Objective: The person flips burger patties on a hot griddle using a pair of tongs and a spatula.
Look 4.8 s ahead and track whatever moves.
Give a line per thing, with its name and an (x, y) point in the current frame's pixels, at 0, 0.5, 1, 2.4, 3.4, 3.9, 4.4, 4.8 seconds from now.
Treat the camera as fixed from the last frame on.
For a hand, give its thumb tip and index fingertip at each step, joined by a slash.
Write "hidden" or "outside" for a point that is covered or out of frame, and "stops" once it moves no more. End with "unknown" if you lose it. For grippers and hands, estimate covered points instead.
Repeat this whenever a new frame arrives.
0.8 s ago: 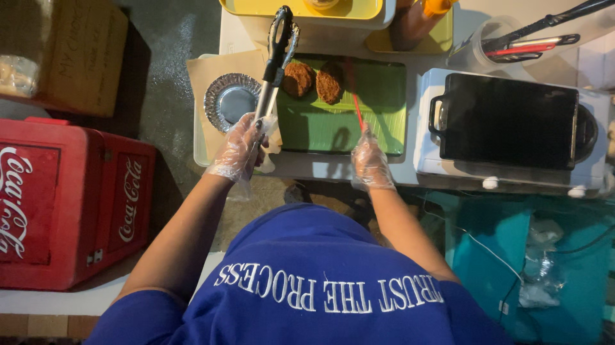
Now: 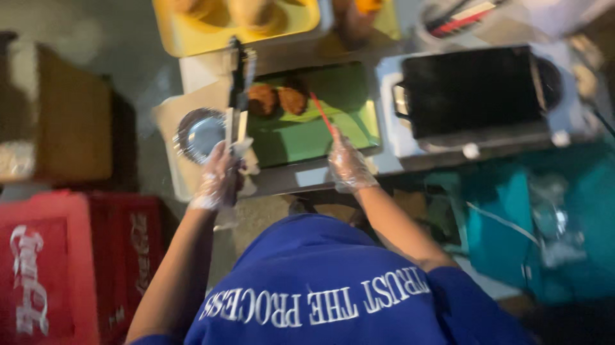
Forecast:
metal tongs with black tips: (237, 103) (280, 104) (296, 99) (357, 92) (326, 90) (355, 95) (345, 93) (344, 93)
red silicone spatula: (324, 117) (523, 86) (410, 99) (408, 104) (415, 118) (458, 119) (434, 129) (500, 133)
left hand: (229, 153)/(227, 142) (273, 150)/(279, 147) (290, 146)/(294, 142) (343, 142)/(346, 130) (319, 141)/(320, 133) (346, 146)/(340, 130) (336, 142)/(336, 132) (335, 143)/(334, 133)
right hand: (336, 149)/(336, 124) (519, 124)/(507, 134) (416, 148)/(421, 121) (417, 156)/(423, 124) (425, 180)/(430, 145) (459, 167)/(468, 139) (438, 188)/(440, 160) (487, 182)/(503, 151)

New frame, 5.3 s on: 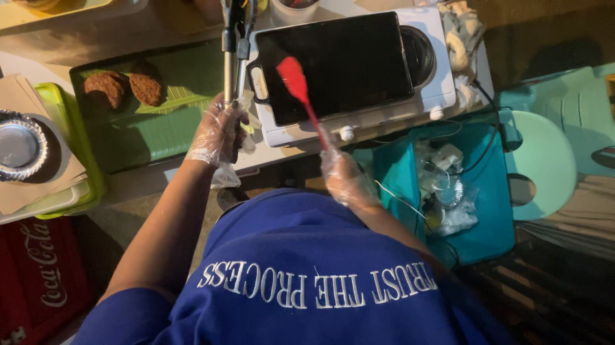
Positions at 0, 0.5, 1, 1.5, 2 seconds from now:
metal tongs with black tips: (234, 53) (243, 53) (241, 47) (245, 46) (227, 46)
red silicone spatula: (306, 101) (402, 94) (293, 101) (391, 58) outside
right hand: (332, 144)/(334, 120) (399, 135)/(409, 112) (317, 146)/(315, 120) (404, 109)/(404, 86) outside

